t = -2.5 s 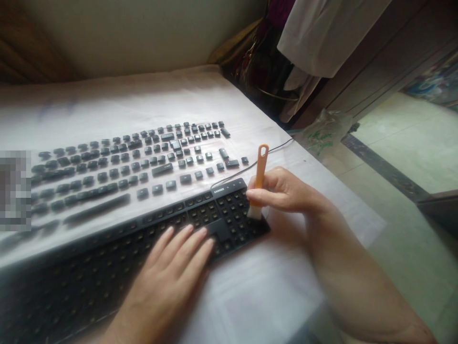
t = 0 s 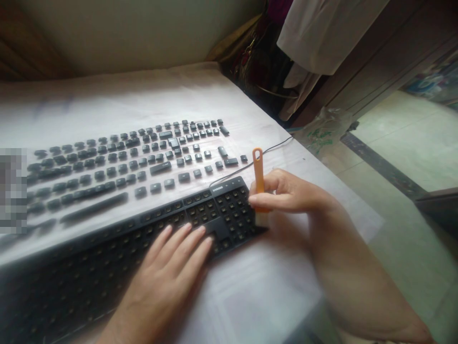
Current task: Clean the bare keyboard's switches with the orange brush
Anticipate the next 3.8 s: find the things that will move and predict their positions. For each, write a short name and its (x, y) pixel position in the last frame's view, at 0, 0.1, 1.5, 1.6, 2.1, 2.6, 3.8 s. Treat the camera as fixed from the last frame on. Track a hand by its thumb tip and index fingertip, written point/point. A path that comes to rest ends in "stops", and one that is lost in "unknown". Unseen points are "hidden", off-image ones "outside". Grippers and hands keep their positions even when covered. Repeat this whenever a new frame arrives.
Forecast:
orange cleaning brush: (260, 187) (255, 190) (249, 198) (248, 198) (250, 200) (268, 163) (259, 175)
right hand: (250, 203)/(264, 212) (247, 205)/(260, 213) (239, 217)/(245, 225) (238, 217)/(244, 224) (239, 221)/(246, 230) (249, 172)/(251, 179) (248, 182)/(243, 183)

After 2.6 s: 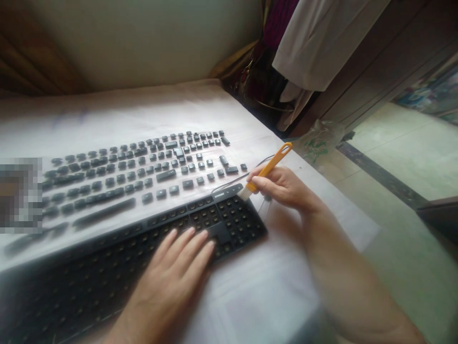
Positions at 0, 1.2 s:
orange cleaning brush: (266, 171) (258, 183)
right hand: (248, 179)/(250, 186) (248, 189)/(243, 189)

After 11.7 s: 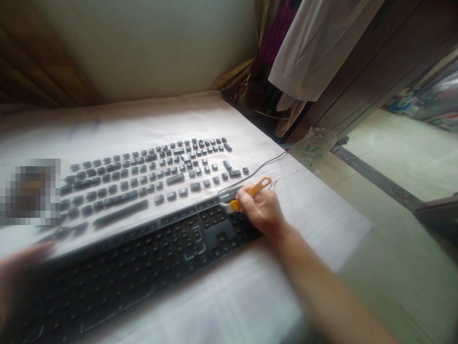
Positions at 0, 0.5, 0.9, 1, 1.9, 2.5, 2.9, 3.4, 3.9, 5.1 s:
orange cleaning brush: (248, 194) (286, 169) (280, 177) (279, 171) (269, 164) (264, 170) stops
right hand: (239, 190)/(237, 201) (272, 166)/(271, 168) (273, 172)/(269, 178) (268, 169)/(266, 176) (266, 153)/(260, 169) (258, 162)/(257, 178) (256, 167)/(260, 182) (258, 168)/(260, 183) (260, 166)/(257, 180) (257, 167)/(256, 184)

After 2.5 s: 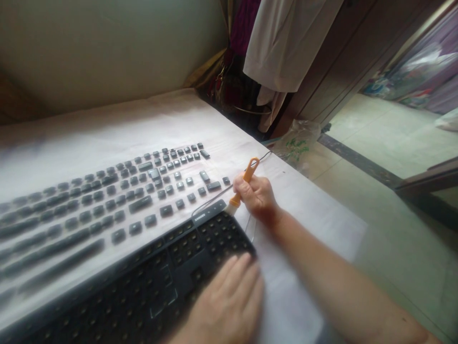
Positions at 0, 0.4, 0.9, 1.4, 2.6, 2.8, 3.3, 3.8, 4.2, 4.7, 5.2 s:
orange cleaning brush: (243, 186) (242, 191) (243, 192) (245, 189) (243, 193) (236, 200) (235, 204) (235, 204) (234, 207) (247, 191) (244, 193)
left hand: (256, 297)/(264, 280) (255, 298)/(264, 282) (254, 300)/(263, 282) (255, 299)/(264, 282) (257, 304)/(266, 288) (256, 305)/(266, 288) (257, 304)/(266, 286) (256, 306)/(265, 287) (256, 305)/(266, 291) (228, 299)/(242, 277) (218, 301)/(235, 278)
right hand: (235, 178)/(236, 195) (233, 184)/(240, 201) (234, 187)/(239, 203) (236, 185)/(235, 200) (231, 188)/(234, 206) (224, 198)/(227, 212) (225, 202)/(237, 219) (224, 202)/(234, 218) (222, 209)/(231, 220) (234, 213)/(232, 211) (236, 217)/(234, 217)

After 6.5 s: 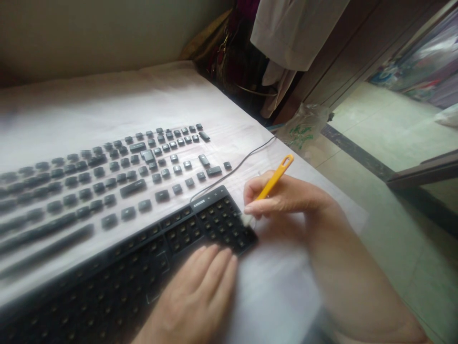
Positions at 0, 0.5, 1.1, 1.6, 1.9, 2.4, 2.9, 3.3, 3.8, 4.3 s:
orange cleaning brush: (267, 189) (259, 191) (265, 194) (263, 174) (257, 172) (257, 182) (262, 191) (265, 181) (259, 193) (262, 189)
right hand: (240, 213)/(250, 211) (235, 214)/(237, 212) (241, 218)/(243, 214) (241, 197)/(232, 192) (239, 194)/(230, 194) (246, 203)/(237, 204) (251, 214)/(243, 217) (245, 206)/(234, 202) (248, 214)/(235, 214) (243, 211)/(228, 210)

